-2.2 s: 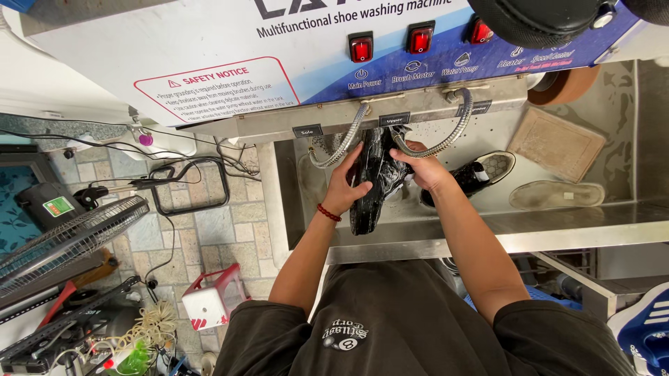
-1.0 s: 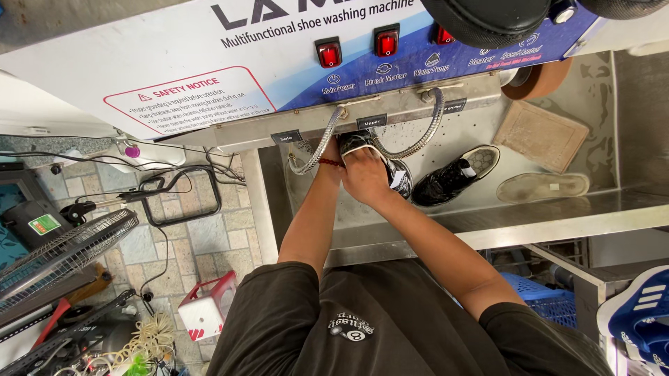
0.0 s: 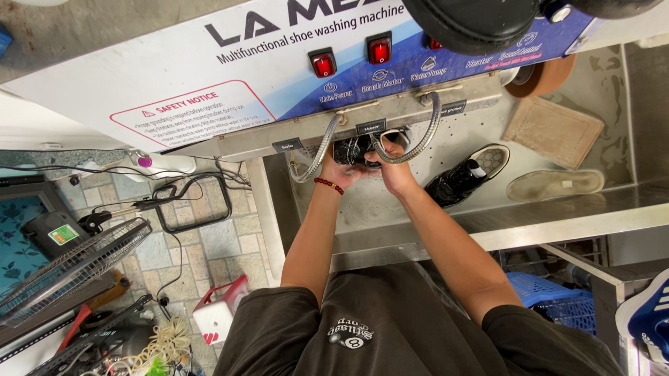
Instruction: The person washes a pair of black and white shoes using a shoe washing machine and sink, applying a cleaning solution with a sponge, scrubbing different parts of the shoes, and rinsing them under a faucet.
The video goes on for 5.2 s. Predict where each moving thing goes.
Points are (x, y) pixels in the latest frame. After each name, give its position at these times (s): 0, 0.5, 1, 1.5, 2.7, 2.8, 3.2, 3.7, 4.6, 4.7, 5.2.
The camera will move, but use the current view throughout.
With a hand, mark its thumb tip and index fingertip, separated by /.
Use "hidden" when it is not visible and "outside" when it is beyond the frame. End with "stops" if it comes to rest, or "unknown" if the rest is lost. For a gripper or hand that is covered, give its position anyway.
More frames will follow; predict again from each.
black sneaker with cream lining: (368, 148) (360, 153) (362, 160) (367, 180) (373, 147) (374, 147) (366, 149) (368, 178) (366, 177) (367, 178) (352, 168)
left hand: (332, 136)/(353, 134) (338, 145)/(347, 137) (334, 155)/(345, 141) (340, 133)/(349, 132) (345, 126)/(358, 123) (347, 128)/(361, 125) (343, 124)/(357, 123) (345, 130)/(358, 125) (354, 142)/(368, 140) (352, 143)/(367, 141) (363, 183)/(350, 169)
right hand: (370, 156)/(370, 150) (370, 153)/(367, 147) (372, 177)/(368, 160) (378, 227)/(372, 212) (369, 205)/(370, 199) (367, 205)/(369, 196) (383, 142)/(367, 147) (388, 110)/(361, 107) (386, 109)/(361, 104) (387, 115)/(366, 116) (372, 147)/(370, 140)

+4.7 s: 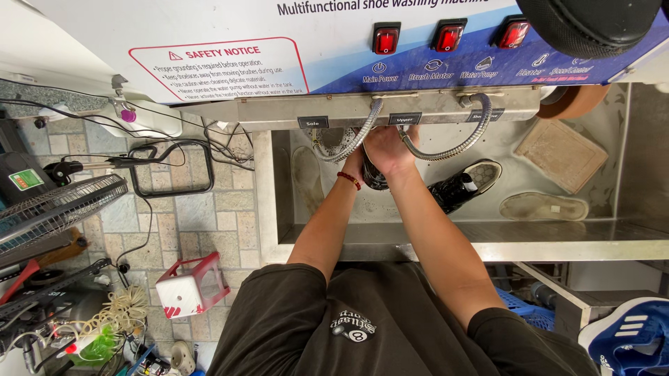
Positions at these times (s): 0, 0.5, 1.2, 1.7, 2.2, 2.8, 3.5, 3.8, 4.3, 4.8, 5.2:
black sneaker with cream lining: (373, 175) (362, 162) (380, 158) (389, 152) (388, 154) (386, 158) (387, 165) (386, 155) (385, 152) (389, 155) (386, 172)
left hand: (362, 136)/(377, 137) (370, 180)/(358, 162) (380, 127)/(379, 126) (380, 125)/(373, 109) (380, 126)/(377, 120) (380, 128)/(378, 128) (376, 126)/(371, 127) (369, 111)/(366, 102) (373, 111)/(366, 99) (358, 113)/(364, 109) (373, 139)/(370, 129)
right hand: (412, 115)/(391, 112) (389, 145)/(387, 137) (403, 124)/(399, 121) (405, 128)/(397, 114) (402, 129)/(398, 117) (398, 128)/(394, 119) (407, 122)/(401, 117) (412, 119)/(405, 115) (408, 116)/(403, 113) (419, 115)/(410, 116) (407, 140)/(402, 133)

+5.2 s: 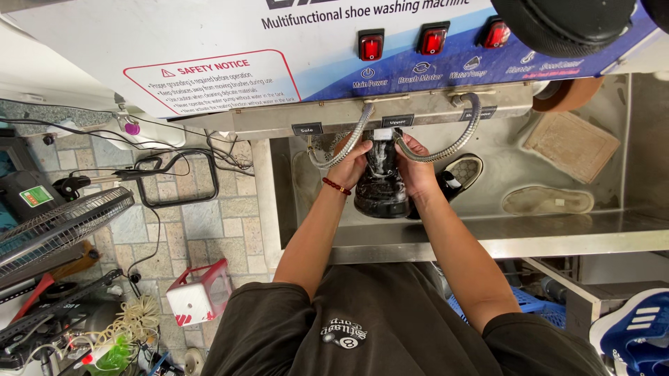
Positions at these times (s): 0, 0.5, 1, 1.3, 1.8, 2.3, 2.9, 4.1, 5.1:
black sneaker with cream lining: (382, 175) (364, 188) (368, 191) (381, 187) (374, 177) (376, 183) (371, 184) (367, 174) (394, 155)
left hand: (367, 143)/(364, 134) (357, 168)/(354, 146) (348, 164)/(368, 163) (362, 163)/(384, 166) (348, 151)/(378, 151) (352, 158)/(380, 155) (344, 161)/(369, 155) (351, 199)/(345, 172) (373, 183)/(373, 166)
right hand: (399, 142)/(394, 135) (386, 170)/(389, 171) (378, 178)/(388, 173) (385, 152)/(393, 143) (367, 129)/(366, 129) (374, 133)/(377, 125) (369, 125)/(363, 122) (387, 186)/(396, 163) (486, 203)/(482, 186)

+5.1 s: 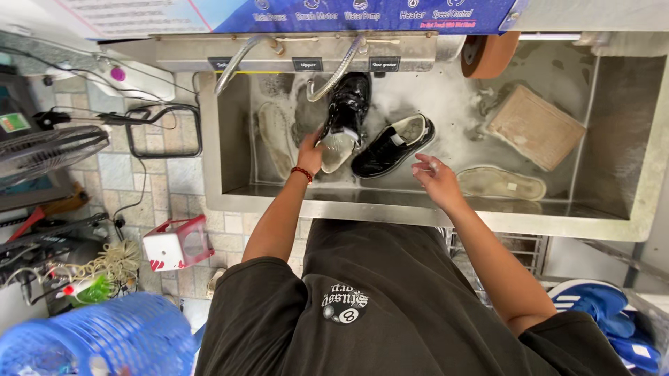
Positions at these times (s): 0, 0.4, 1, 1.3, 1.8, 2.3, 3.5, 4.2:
black sneaker with cream lining: (345, 120) (369, 134) (381, 155) (415, 155) (484, 160) (546, 154) (663, 45) (608, 45)
left hand: (321, 145)/(324, 129) (341, 157)/(345, 155) (346, 158)/(345, 162) (339, 157)/(337, 161) (357, 157)/(356, 150) (548, 208)/(552, 180) (416, 176)/(418, 166) (403, 180)/(404, 172)
right hand: (414, 171)/(417, 156) (374, 145)/(364, 138) (394, 139)/(388, 141) (424, 152)/(427, 148) (526, 169)/(503, 147) (582, 160)/(547, 147) outside outside

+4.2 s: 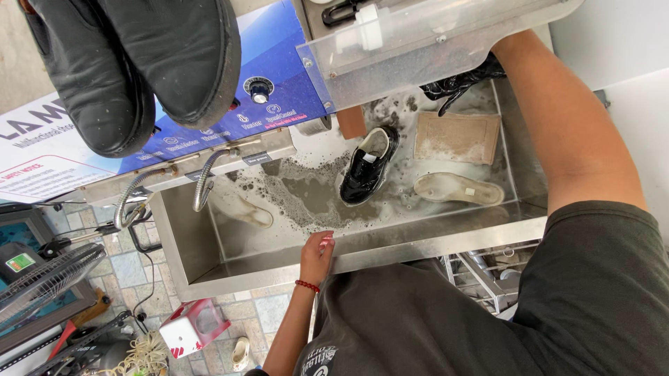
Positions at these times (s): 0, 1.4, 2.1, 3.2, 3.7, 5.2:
black sneaker with cream lining: (460, 81) (483, 90) (459, 87) (456, 84) (499, 61) (456, 100)
left hand: (331, 240)/(332, 232) (293, 243)/(290, 234) (292, 244)/(289, 238) (431, 119)/(398, 79) (457, 83)/(434, 55) (430, 147)/(426, 121)
right hand: (456, 36)/(454, 15) (460, 71)/(461, 35) (447, 60)/(458, 33) (478, 100)/(475, 50) (492, 72)/(533, 30) (479, 71)/(523, 71)

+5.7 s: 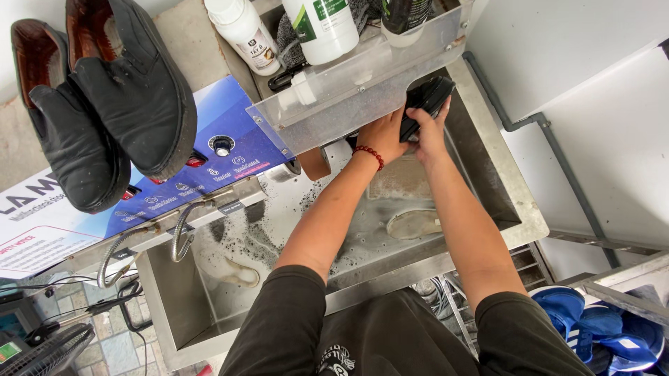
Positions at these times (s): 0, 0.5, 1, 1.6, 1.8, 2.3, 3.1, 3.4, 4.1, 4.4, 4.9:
black sneaker with cream lining: (420, 107) (419, 111) (400, 133) (437, 114) (436, 113) (434, 112) (442, 107) (437, 109) (431, 114) (437, 112) (439, 112)
left hand: (406, 147)/(402, 95) (406, 152)/(400, 100) (394, 97)/(390, 99) (426, 91)/(415, 78) (426, 94)/(413, 83) (418, 93)/(409, 82) (430, 89)/(414, 92) (428, 89)/(412, 92) (421, 93)/(407, 95) (430, 90)/(413, 93) (431, 91)/(413, 96)
right hand: (412, 116)/(449, 98) (410, 121)/(432, 102) (409, 129)/(410, 115) (456, 110)/(444, 102) (458, 108)/(447, 100) (455, 104)/(445, 96) (467, 102)/(448, 99) (464, 105)/(442, 102) (456, 109)/(434, 105) (462, 109)/(439, 105) (465, 108)/(439, 106)

